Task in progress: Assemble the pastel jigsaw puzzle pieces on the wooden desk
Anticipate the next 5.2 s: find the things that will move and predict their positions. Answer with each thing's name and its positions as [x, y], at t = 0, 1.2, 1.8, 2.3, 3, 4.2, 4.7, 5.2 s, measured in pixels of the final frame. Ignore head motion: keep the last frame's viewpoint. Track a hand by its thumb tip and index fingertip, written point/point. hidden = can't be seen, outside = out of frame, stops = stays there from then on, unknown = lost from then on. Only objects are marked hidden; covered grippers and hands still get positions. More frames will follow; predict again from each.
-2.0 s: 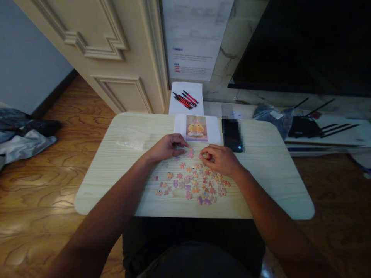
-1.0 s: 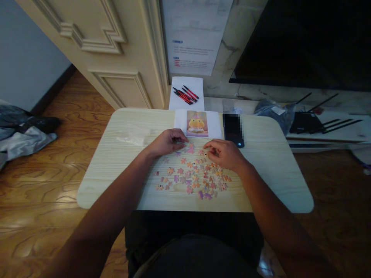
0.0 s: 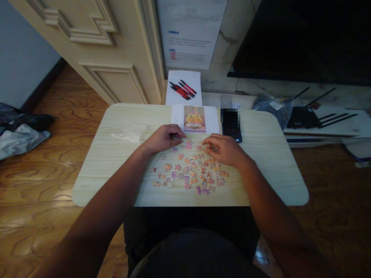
small pastel jigsaw piece: [202, 144] [196, 145] [194, 146] [194, 146] [194, 146] [198, 151] hidden hidden
left hand: [182, 142]/[184, 139] [185, 145]/[188, 140] [186, 145]/[190, 141] [186, 146]/[190, 142] [188, 147]/[191, 147] [184, 140]/[184, 140] [183, 140]/[183, 139] [181, 142]/[182, 140]
right hand: [208, 149]/[203, 147] [198, 148]/[197, 147] [197, 148]/[195, 147] [198, 148]/[196, 147] [198, 149]/[197, 147] [204, 153]/[201, 154] [210, 146]/[207, 146] [208, 147]/[206, 148]

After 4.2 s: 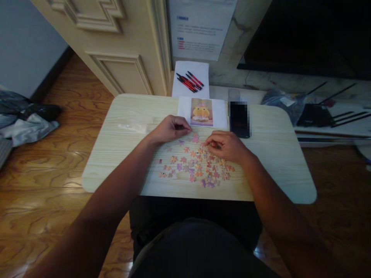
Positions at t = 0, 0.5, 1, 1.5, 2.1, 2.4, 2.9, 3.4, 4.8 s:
right hand: [210, 147]/[207, 148] [216, 139]/[213, 140] [215, 141]/[212, 142] [213, 144]/[211, 147] [213, 148]/[210, 149] [212, 149]/[210, 151] [211, 153]/[210, 154] [209, 156]/[208, 155] [227, 180]/[227, 176]

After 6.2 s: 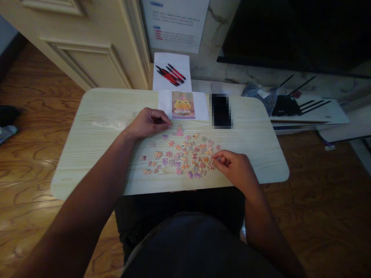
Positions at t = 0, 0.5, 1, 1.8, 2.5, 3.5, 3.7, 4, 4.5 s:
right hand: [213, 160]/[212, 161] [215, 168]/[214, 166] [209, 165]/[207, 160] [209, 162]/[208, 160] [210, 162]/[209, 161] [215, 168]/[215, 167] [218, 167]/[216, 167] [219, 166]/[218, 166] [218, 161]/[218, 159]

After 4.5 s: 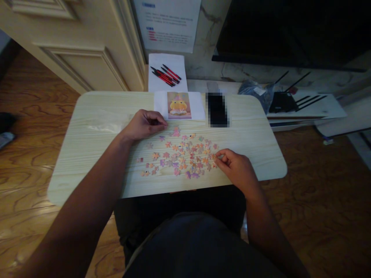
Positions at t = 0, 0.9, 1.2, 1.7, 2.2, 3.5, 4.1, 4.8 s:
right hand: [216, 160]/[215, 158] [210, 170]/[211, 168] [209, 171]/[209, 169] [210, 169]/[210, 168] [211, 169]/[212, 168] [219, 159]/[216, 157] [198, 159]/[195, 160] [180, 174]/[181, 172]

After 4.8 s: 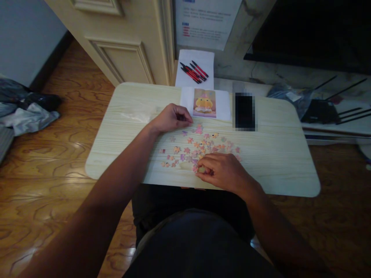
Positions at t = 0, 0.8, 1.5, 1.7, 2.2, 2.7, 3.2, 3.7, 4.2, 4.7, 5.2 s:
pink jigsaw piece: [195, 168] [196, 169] [196, 168] [200, 161] [205, 133] [205, 132] [205, 132] [205, 132] [206, 132] [203, 136] [199, 139]
left hand: [191, 125]/[190, 124] [191, 126]/[191, 124] [192, 126]/[191, 124] [192, 125]/[191, 124] [192, 127]/[196, 124] [195, 130]/[200, 128] [195, 130]/[200, 128] [194, 130]/[200, 128] [195, 130]/[199, 127] [194, 129]/[198, 127] [193, 126]/[197, 125]
right hand: [198, 171]/[198, 170] [197, 171]/[199, 170] [199, 169]/[200, 170] [202, 163]/[202, 165] [209, 135]/[206, 134] [208, 133]/[205, 132] [207, 134]/[205, 132] [206, 133]/[204, 132] [207, 133]/[205, 132] [204, 137]/[204, 135] [199, 141]/[197, 142]

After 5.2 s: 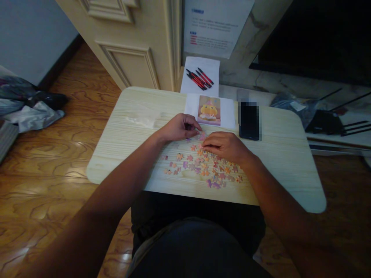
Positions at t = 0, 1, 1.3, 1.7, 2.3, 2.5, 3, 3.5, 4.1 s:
right hand: [203, 149]/[200, 149] [220, 141]/[212, 145] [220, 141]/[213, 145] [218, 143]/[212, 142] [222, 142]/[214, 141] [223, 138]/[218, 139] [227, 139]/[224, 140] [222, 140]/[221, 142] [219, 139]/[218, 142]

